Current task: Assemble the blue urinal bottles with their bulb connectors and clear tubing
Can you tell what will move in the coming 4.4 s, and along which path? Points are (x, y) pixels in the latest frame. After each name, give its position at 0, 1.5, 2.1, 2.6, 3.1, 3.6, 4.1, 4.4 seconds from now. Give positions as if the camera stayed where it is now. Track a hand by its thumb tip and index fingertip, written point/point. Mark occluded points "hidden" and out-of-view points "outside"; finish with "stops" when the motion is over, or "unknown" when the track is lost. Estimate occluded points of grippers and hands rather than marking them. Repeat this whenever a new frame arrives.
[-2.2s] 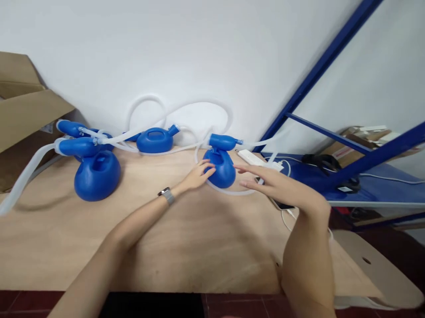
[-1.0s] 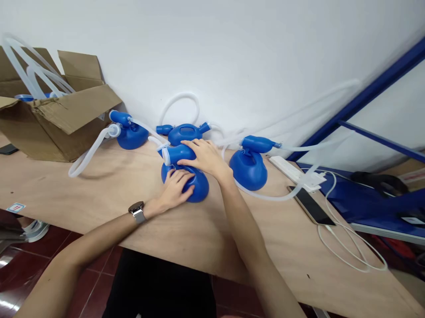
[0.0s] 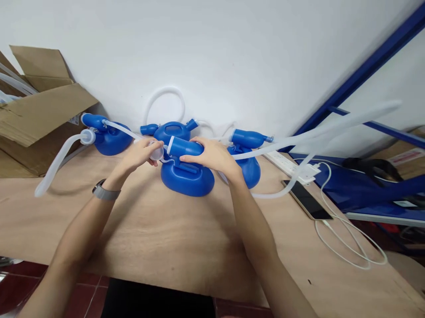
blue urinal bottle: (188, 178) (183, 177) (180, 179) (179, 180) stops
blue bulb connector: (186, 148) (189, 143) (176, 149) (177, 149) (177, 150) (176, 150) (175, 151) (175, 154)
long clear corrugated tube: (379, 111) (388, 139) (362, 142) (359, 147) (361, 140) (358, 153) (346, 157) (347, 156)
white plastic ring: (171, 145) hidden (141, 186) stops
clear plastic cap: (157, 152) (129, 163) hidden hidden (120, 170) stops
left hand: (160, 143)/(161, 147) (140, 170)/(134, 169) (165, 160)/(169, 153) (166, 147)/(165, 155) (146, 157)/(146, 144) (150, 164)/(149, 152) (162, 166)/(150, 165) (159, 164)/(147, 164)
right hand: (178, 155)/(185, 144) (188, 154)/(194, 128) (177, 152)/(182, 141) (176, 153)/(181, 144) (177, 154)/(181, 145) (178, 154)/(181, 145) stops

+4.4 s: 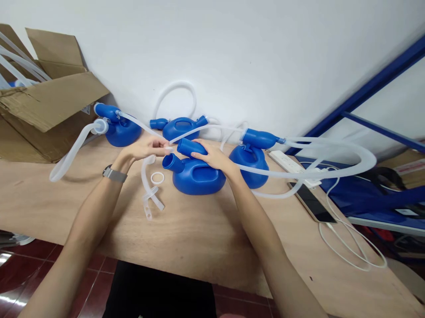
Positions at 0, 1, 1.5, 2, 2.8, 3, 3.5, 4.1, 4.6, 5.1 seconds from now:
blue bulb connector: (192, 148) (153, 109) (170, 122) (172, 123) (178, 128) (184, 132) (187, 135) (143, 106) (194, 157) (217, 183)
long clear corrugated tube: (370, 159) (331, 165) (313, 149) (368, 155) (335, 129) (306, 132) outside (355, 104) (359, 177) (359, 177)
white plastic ring: (157, 178) (157, 178) (157, 178) (157, 178) (157, 178) (157, 178) (157, 178) (157, 178) (157, 178) (170, 184)
white plastic ring: (170, 149) (162, 164) (162, 164) (162, 164) (162, 164) (162, 164) hidden hidden hidden hidden
left hand: (174, 157)/(162, 157) (148, 105)/(143, 105) (166, 115)/(160, 114) (166, 115)/(162, 116) (178, 135)/(169, 117) (184, 142)/(173, 124) (180, 129)/(173, 134) (145, 120)/(130, 90) (197, 154)/(195, 135) (173, 185)/(173, 189)
right hand: (192, 152)/(192, 140) (206, 146)/(201, 138) (202, 129)/(199, 146) (203, 130)/(196, 138) (223, 118)/(217, 121) (235, 117)/(229, 126) (272, 98)/(234, 125) (253, 105)/(243, 118) (208, 149)/(202, 144) (225, 182)/(221, 164)

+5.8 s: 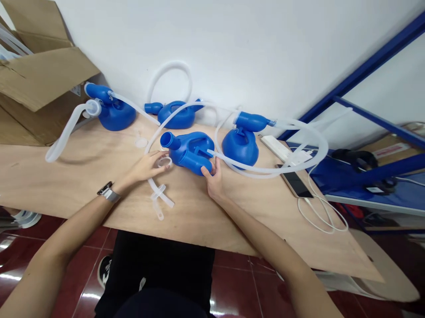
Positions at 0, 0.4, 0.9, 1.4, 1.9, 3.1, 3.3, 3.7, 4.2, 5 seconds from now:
blue urinal bottle: (193, 147) (193, 147) (193, 147) (193, 147) (193, 147) (197, 156) (197, 157) (201, 153) stops
blue bulb connector: (195, 163) (190, 171) (191, 168) (212, 175) (219, 183) (219, 183) (219, 183) (219, 183) (210, 182) (212, 188)
white plastic ring: (165, 162) (175, 168) (176, 164) (199, 178) (206, 183) (206, 183) (206, 183) (206, 183) (202, 182) hidden
white plastic ring: hidden hidden hidden (163, 149) (145, 133) (173, 141) (171, 138) stops
clear plastic cap: (141, 142) (141, 142) (141, 142) (141, 142) (141, 142) (141, 142) (141, 142) (137, 142) (137, 143) (200, 178)
left hand: (169, 166)/(172, 152) (176, 172)/(182, 158) (172, 166)/(179, 155) (166, 156)/(164, 154) (154, 129)/(151, 128) (185, 149)/(184, 129) (175, 140)/(171, 121) (143, 144)/(141, 142) (141, 149)/(144, 138) (195, 173)/(201, 168)
right hand: (201, 165)/(215, 152) (193, 174)/(202, 154) (197, 169)/(207, 153) (219, 167)/(216, 153) (227, 173)/(231, 188) (193, 145)/(197, 139) (195, 145)/(196, 137) (210, 179)/(204, 157) (201, 190)/(204, 171) (194, 193)/(197, 181)

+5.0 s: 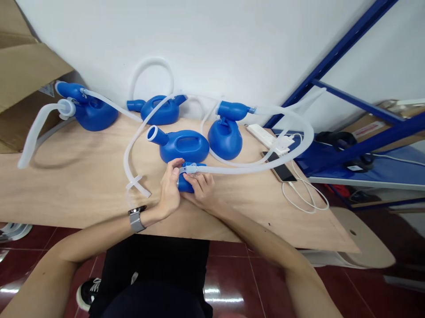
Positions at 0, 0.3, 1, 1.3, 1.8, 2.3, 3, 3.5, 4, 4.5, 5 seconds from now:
blue bulb connector: (188, 181) (189, 180) (190, 180) (188, 180) (187, 181) (187, 184) (190, 185) (185, 180) (182, 176) (179, 183) (179, 183)
long clear corrugated tube: (308, 133) (308, 133) (308, 133) (308, 133) (308, 133) (308, 133) (308, 133) (308, 133) (308, 133) (294, 143) (287, 148)
clear plastic cap: (178, 172) (179, 172) (176, 176) (175, 175) (174, 180) (175, 182) (179, 188) (171, 177) (165, 169) (168, 172) (168, 172)
left hand: (174, 168)/(182, 162) (184, 164)/(185, 161) (185, 177)/(185, 175) (184, 173)/(183, 176) (186, 178)/(186, 180) (190, 184)/(189, 182) (191, 191)/(189, 194) (187, 189)/(191, 172) (179, 166)/(174, 164) (127, 178)/(127, 172) (122, 138)/(133, 138)
right hand: (178, 188)/(180, 176) (179, 186)/(181, 172) (189, 177)/(194, 174) (191, 177)/(191, 172) (189, 182)/(187, 175) (192, 185)/(191, 185) (192, 190)/(191, 192) (188, 183)/(187, 181) (198, 169)/(194, 167) (205, 162)/(202, 158) (194, 164)/(203, 144)

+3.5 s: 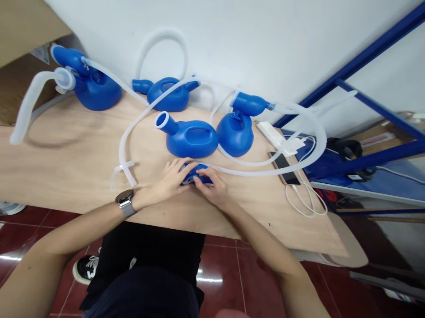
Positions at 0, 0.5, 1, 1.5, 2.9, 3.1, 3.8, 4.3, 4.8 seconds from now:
blue urinal bottle: (192, 140) (192, 140) (192, 140) (189, 139) (193, 146) (193, 146) (193, 148) (192, 151) (192, 152)
long clear corrugated tube: (321, 135) (321, 135) (327, 148) (318, 152) (306, 139) (309, 137) (315, 161) (290, 174) (294, 176)
white plastic ring: (162, 120) (162, 120) (162, 120) (158, 118) (167, 113) (166, 112) hidden hidden hidden
clear plastic cap: (178, 169) (171, 159) (174, 163) stops
left hand: (193, 183)/(199, 165) (187, 158)/(181, 155) (130, 166)/(129, 159) (128, 122)/(140, 122) (167, 97)/(176, 104) (166, 103)/(177, 103) (177, 120)/(176, 115) (178, 121)/(178, 117) (177, 118)/(178, 117)
right hand: (196, 178)/(195, 175) (204, 163)/(200, 160) (213, 157)/(209, 152) (201, 157)/(213, 136) (201, 161)/(208, 134) (200, 161)/(209, 135) (204, 127)/(202, 123) (180, 126)/(179, 126) (181, 124)/(181, 125)

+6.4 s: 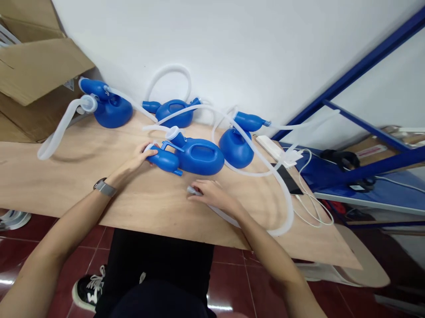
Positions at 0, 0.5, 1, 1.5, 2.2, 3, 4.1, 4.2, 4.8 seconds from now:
blue bulb connector: (165, 160) (175, 165) (181, 173) (174, 163) (173, 160) (176, 164) (180, 167) (182, 168) (184, 168)
long clear corrugated tube: (286, 193) (282, 179) (282, 177) (279, 176) (310, 190) (338, 197) (324, 194) (313, 187) (284, 173)
white plastic ring: (149, 153) (157, 159) (160, 171) (157, 160) (152, 157) (156, 161) (160, 168) (163, 171) (165, 172)
clear plastic cap: (148, 151) (156, 157) (158, 170) (156, 159) (151, 156) (155, 160) (158, 168) (161, 171) (164, 172)
left hand: (158, 151)/(160, 148) (169, 161)/(164, 153) (177, 182)/(168, 163) (173, 164)/(164, 153) (156, 151)/(157, 152) (161, 155)/(162, 155) (169, 169)/(162, 159) (172, 173)/(165, 160) (175, 176)/(169, 163)
right hand: (188, 196)/(192, 191) (192, 182)/(188, 179) (194, 184)/(194, 183) (193, 179)/(192, 170) (186, 190)/(183, 185) (200, 175)/(199, 169) (200, 175)/(193, 178) (201, 173)/(198, 177) (203, 171)/(201, 171)

